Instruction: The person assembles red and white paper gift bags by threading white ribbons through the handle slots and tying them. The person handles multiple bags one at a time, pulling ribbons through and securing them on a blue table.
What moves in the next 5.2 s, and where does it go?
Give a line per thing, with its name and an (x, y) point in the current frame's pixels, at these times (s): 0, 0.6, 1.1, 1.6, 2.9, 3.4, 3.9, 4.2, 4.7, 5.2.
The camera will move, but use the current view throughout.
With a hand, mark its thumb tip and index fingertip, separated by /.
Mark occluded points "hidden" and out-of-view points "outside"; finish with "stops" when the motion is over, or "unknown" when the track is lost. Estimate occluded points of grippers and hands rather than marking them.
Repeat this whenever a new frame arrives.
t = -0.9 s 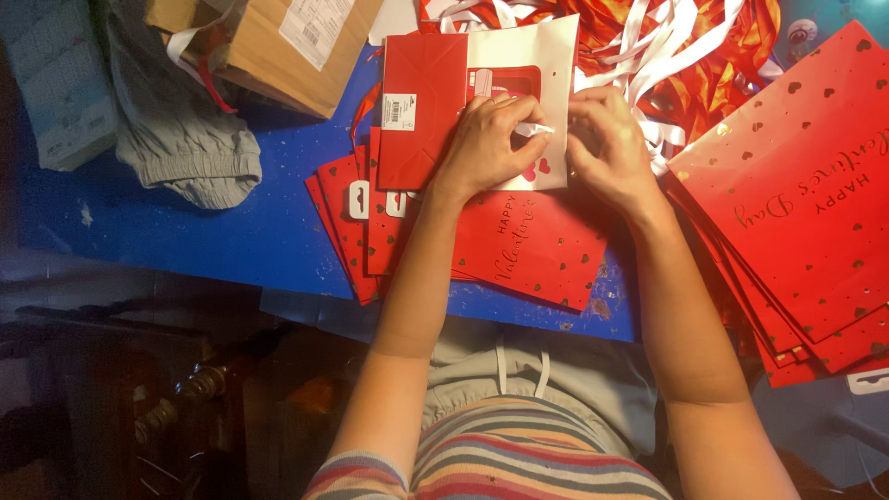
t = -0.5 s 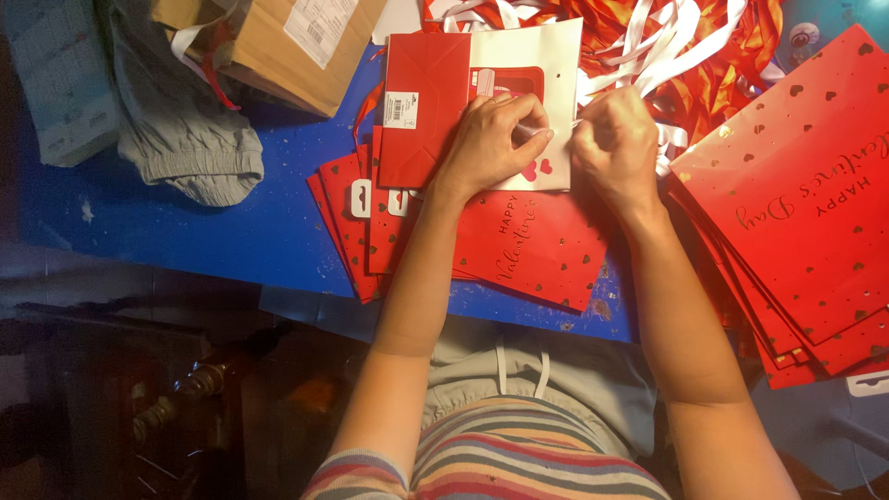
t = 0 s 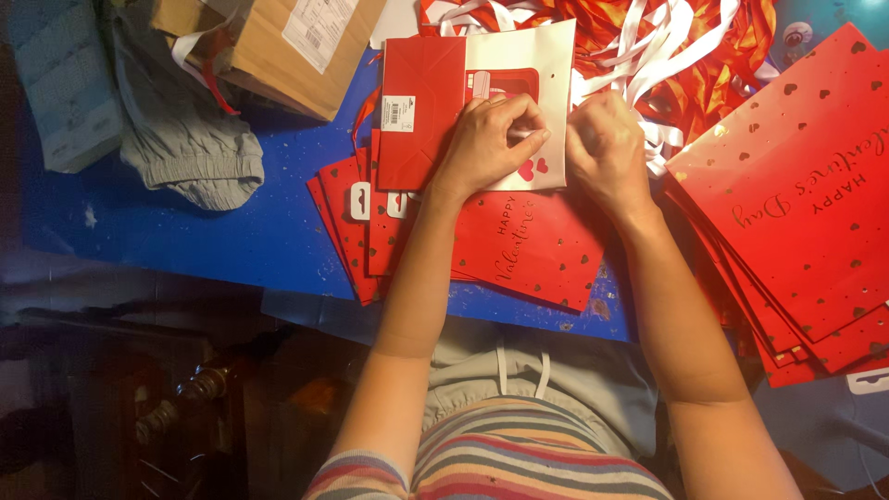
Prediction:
red and white paper gift bag: (475, 107) (474, 107) (473, 108) (474, 108) (472, 111) (470, 114) (467, 112) (466, 111) (457, 95) (511, 108)
white ribbon handle: (533, 133) (538, 131) (536, 131) (538, 132) hidden (540, 143) (535, 143) (555, 133) hidden hidden
left hand: (547, 134)/(533, 130) (547, 136)/(533, 130) (546, 136)/(531, 130) (542, 138)/(539, 128) (537, 140)/(532, 136) (563, 156)/(528, 133) (539, 145)/(525, 128) (518, 130)/(507, 116) (495, 110)/(488, 105) (582, 159)/(570, 143)
right hand: (563, 133)/(571, 124) (565, 133)/(576, 123) (560, 141)/(561, 121) (556, 142)/(563, 122) (568, 141)/(557, 129) (558, 148)/(550, 132) (553, 142)/(546, 133) (576, 126)/(566, 118) (591, 110)/(617, 61) (594, 111)/(600, 68)

